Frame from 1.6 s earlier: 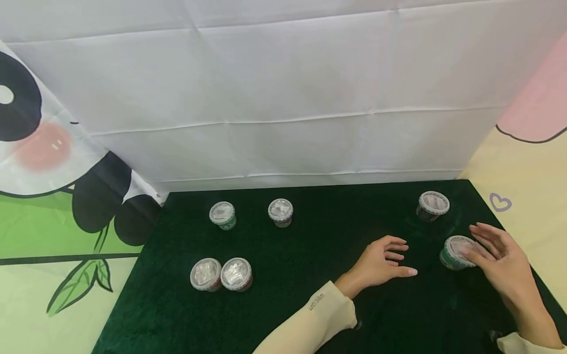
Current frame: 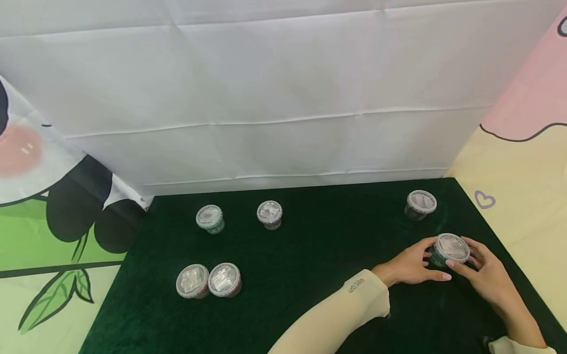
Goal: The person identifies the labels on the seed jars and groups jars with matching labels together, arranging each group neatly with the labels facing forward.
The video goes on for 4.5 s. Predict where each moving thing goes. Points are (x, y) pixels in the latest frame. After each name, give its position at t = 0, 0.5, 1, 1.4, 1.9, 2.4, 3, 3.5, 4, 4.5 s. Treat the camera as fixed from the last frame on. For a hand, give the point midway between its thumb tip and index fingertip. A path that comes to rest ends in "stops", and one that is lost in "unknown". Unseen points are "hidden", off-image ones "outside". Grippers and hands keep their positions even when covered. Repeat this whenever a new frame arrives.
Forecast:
seed jar with teal label: (449, 251) (434, 247) (395, 249) (368, 247) (350, 246) (338, 245) (329, 242) (326, 241) (325, 243) (321, 244)
left hand: (433, 257) (416, 248) (380, 242) (356, 240) (336, 235) (325, 234) (314, 230) (310, 229) (308, 231) (304, 232)
right hand: (445, 247) (430, 244) (391, 244) (368, 242) (349, 235) (337, 233) (329, 228) (326, 227) (324, 228) (319, 229)

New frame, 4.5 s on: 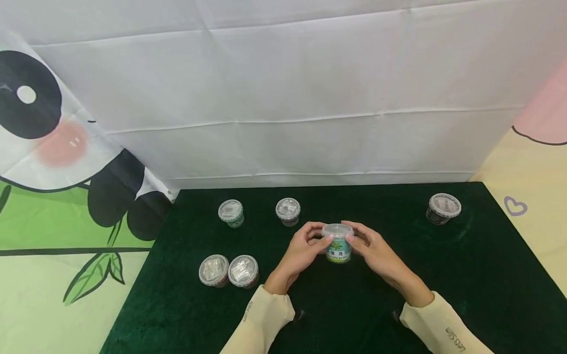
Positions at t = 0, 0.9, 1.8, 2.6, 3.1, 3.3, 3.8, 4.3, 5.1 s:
seed jar with teal label: (338, 242) (308, 235) (261, 209) (251, 202) (252, 204) (252, 205) (253, 207) stops
left hand: (321, 230) (293, 226) (246, 205) (238, 198) (239, 200) (239, 202) (241, 203) (244, 205) (246, 205)
right hand: (336, 227) (307, 223) (258, 201) (247, 195) (247, 198) (247, 200) (247, 204) (249, 207) (251, 210)

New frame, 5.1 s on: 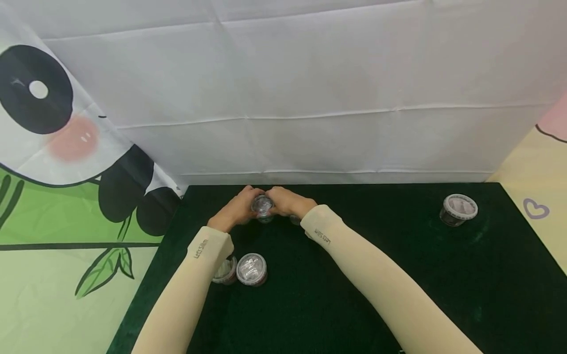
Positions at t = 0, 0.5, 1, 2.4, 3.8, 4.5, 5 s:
left hand: (254, 203) (252, 198) (263, 195) (339, 232) (389, 232) (412, 229) (420, 227)
right hand: (259, 208) (260, 200) (281, 189) (379, 209) (450, 210) (462, 214) (461, 214)

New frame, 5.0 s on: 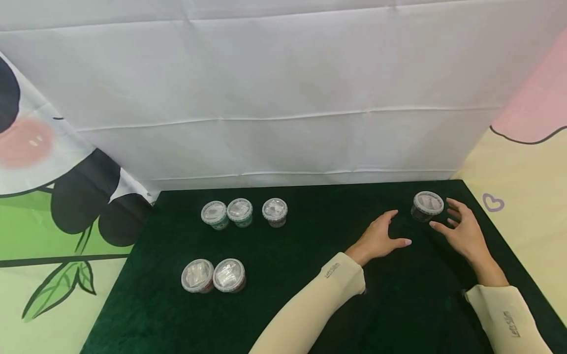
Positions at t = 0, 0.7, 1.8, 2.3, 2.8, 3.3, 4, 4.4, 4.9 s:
seed jar with purple label: (427, 206) (427, 206) (426, 205) (409, 212) (380, 224) (364, 227) (352, 232) (347, 235) (343, 234)
left hand: (394, 224) (405, 217) (409, 206) (387, 206) (365, 216) (348, 218) (338, 223) (333, 223) (328, 223)
right hand: (430, 210) (427, 208) (421, 204) (403, 209) (376, 219) (360, 218) (351, 222) (346, 221) (340, 222)

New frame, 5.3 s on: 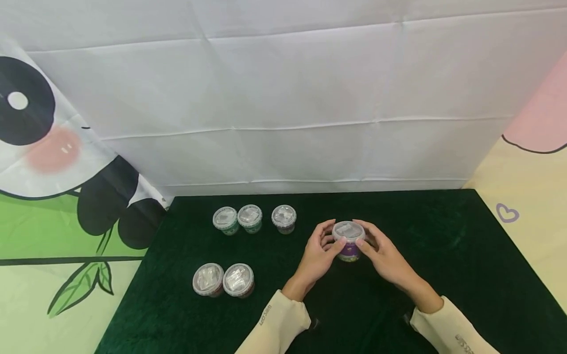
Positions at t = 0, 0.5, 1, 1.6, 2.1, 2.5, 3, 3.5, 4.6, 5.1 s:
seed jar with purple label: (348, 240) (348, 239) (346, 240) (345, 243) (344, 243) (344, 243) (343, 243) (341, 242) (329, 229) (324, 223)
left hand: (333, 230) (332, 228) (330, 229) (331, 232) (331, 232) (330, 232) (327, 232) (325, 230) (313, 219) (308, 215)
right hand: (346, 229) (345, 226) (345, 227) (342, 230) (342, 231) (341, 229) (340, 229) (339, 229) (328, 218) (322, 213)

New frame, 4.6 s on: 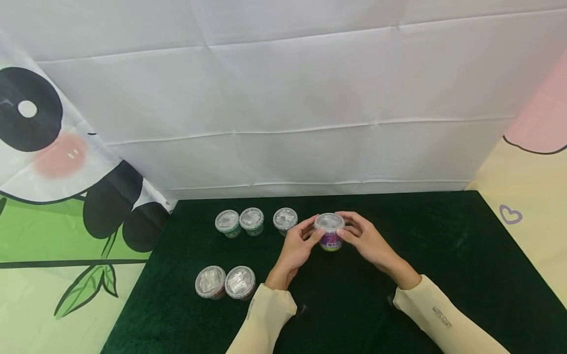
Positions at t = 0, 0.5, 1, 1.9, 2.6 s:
seed jar with purple label: (330, 231) (325, 225) (321, 224) (311, 221) (312, 221)
left hand: (314, 221) (308, 218) (305, 217) (295, 219) (300, 221)
right hand: (329, 221) (323, 216) (319, 215) (310, 216) (311, 216)

